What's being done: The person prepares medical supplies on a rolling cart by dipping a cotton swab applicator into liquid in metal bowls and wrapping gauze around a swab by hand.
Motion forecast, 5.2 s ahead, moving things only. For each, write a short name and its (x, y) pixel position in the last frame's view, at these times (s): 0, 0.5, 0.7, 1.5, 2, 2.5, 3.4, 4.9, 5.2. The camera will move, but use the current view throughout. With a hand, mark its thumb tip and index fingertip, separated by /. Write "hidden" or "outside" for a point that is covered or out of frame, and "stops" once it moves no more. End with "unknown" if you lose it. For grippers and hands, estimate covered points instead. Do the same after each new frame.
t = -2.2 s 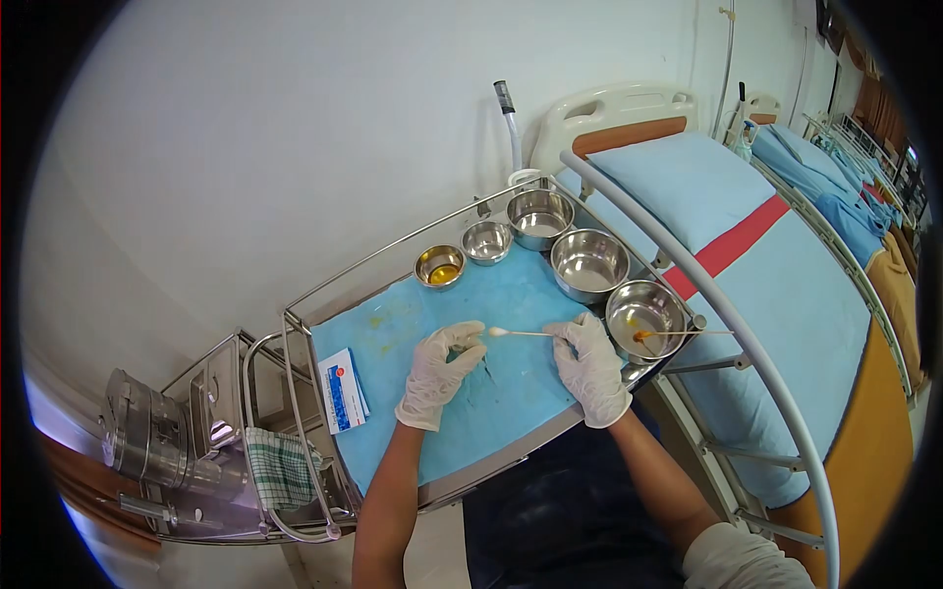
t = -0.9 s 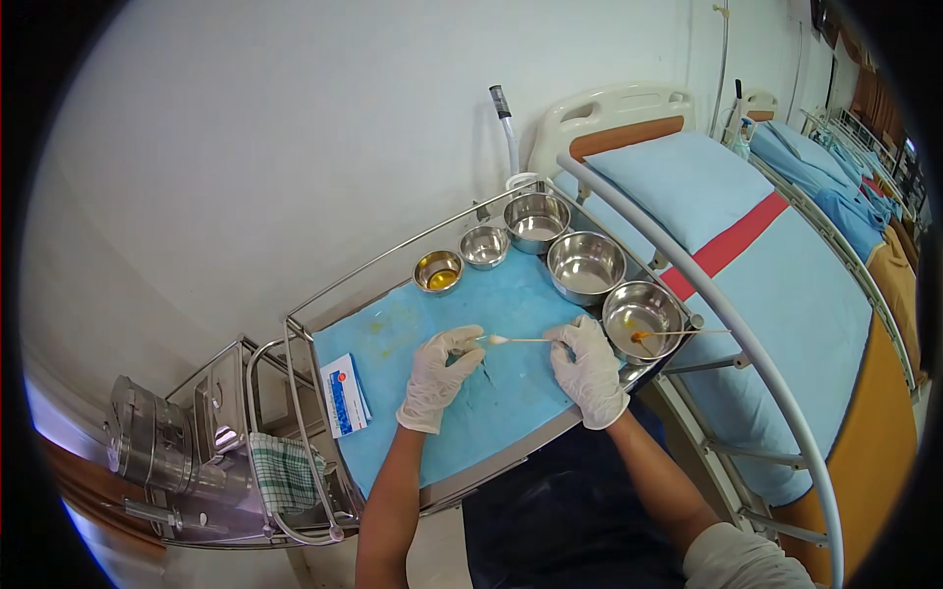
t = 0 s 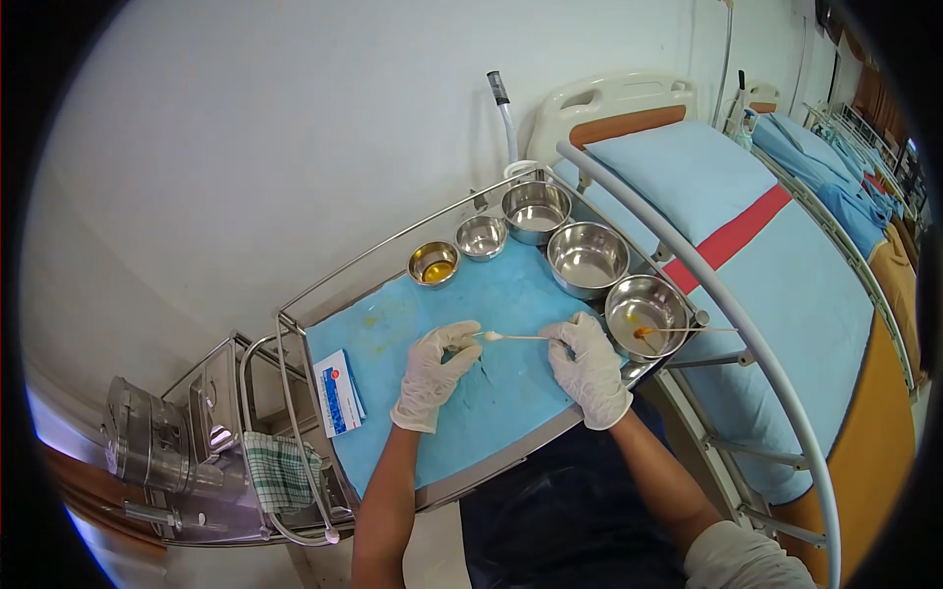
left hand: (478, 352)/(476, 325) (476, 352)/(474, 325) (478, 353)/(475, 327) (476, 351)/(476, 324) (477, 352)/(475, 325) (476, 350)/(472, 321) (478, 352)/(474, 319) (387, 354)/(368, 343) (394, 358)/(377, 353)

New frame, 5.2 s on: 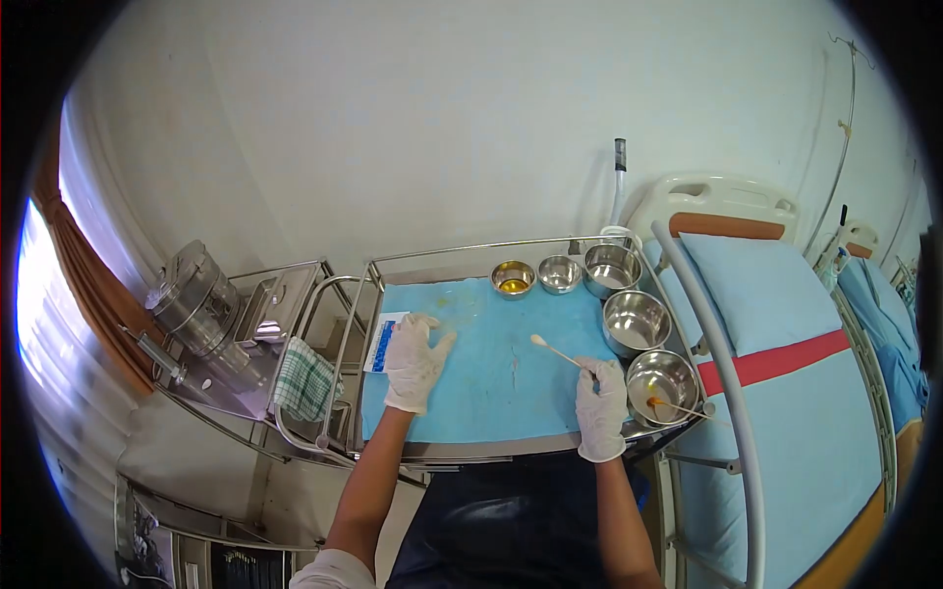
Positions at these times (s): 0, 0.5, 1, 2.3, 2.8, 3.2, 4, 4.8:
white-tipped cotton swab: (564, 356) (562, 358) (562, 357) (661, 346) (647, 341) stops
orange-stained cotton swab: (679, 409) (679, 409) (679, 409) (679, 409) (679, 409) (670, 408) (676, 406) (683, 383)
left hand: (449, 337)/(437, 326) (457, 338)/(438, 330) (464, 342)/(449, 326) (551, 406)/(536, 391) (550, 404)/(538, 391) (553, 403)/(540, 390) (549, 408)/(539, 392) (544, 409)/(541, 400)
right hand: (583, 374)/(580, 361) (582, 373)/(579, 361) (582, 374)/(580, 361) (697, 356)/(699, 341) (700, 408)/(699, 395) (700, 406)/(698, 395) (701, 407)/(700, 397) (715, 402)/(710, 392)

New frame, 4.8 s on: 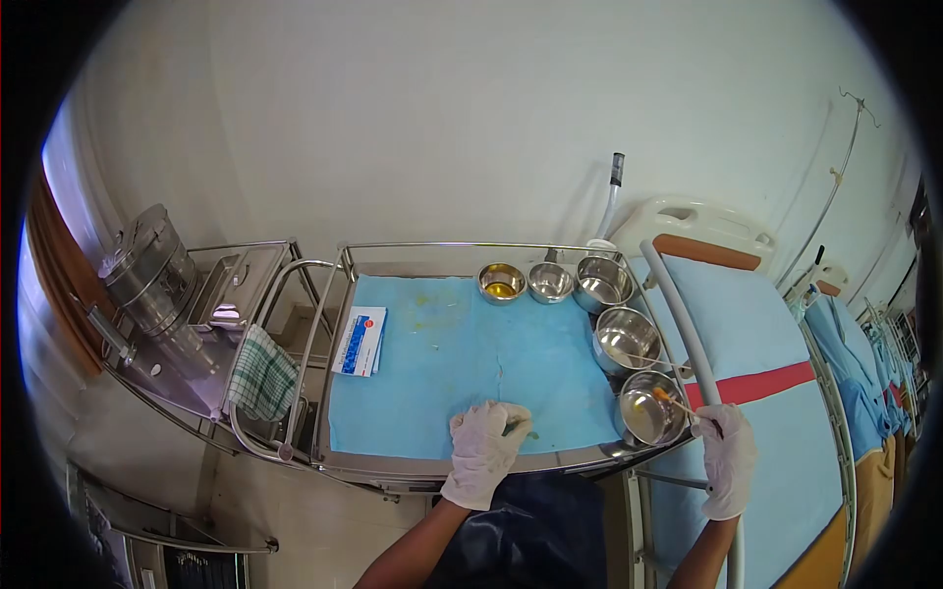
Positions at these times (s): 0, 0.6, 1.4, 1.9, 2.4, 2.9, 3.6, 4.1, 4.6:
orange-stained cotton swab: (682, 406) (551, 419) (552, 417) (564, 423) (561, 426) (555, 432) stops
left hand: (527, 425)/(523, 414) (504, 408)/(503, 399) (502, 409)/(502, 401) (515, 417)/(517, 408) (510, 414)/(511, 414) stops
right hand: (702, 425)/(698, 415) (584, 434)/(578, 422) (585, 432)/(577, 421) (602, 440)/(595, 426) (592, 446)/(588, 431) (589, 447)/(581, 433) (593, 441)/(587, 432) (589, 441)/(581, 432) (586, 445)/(577, 432)

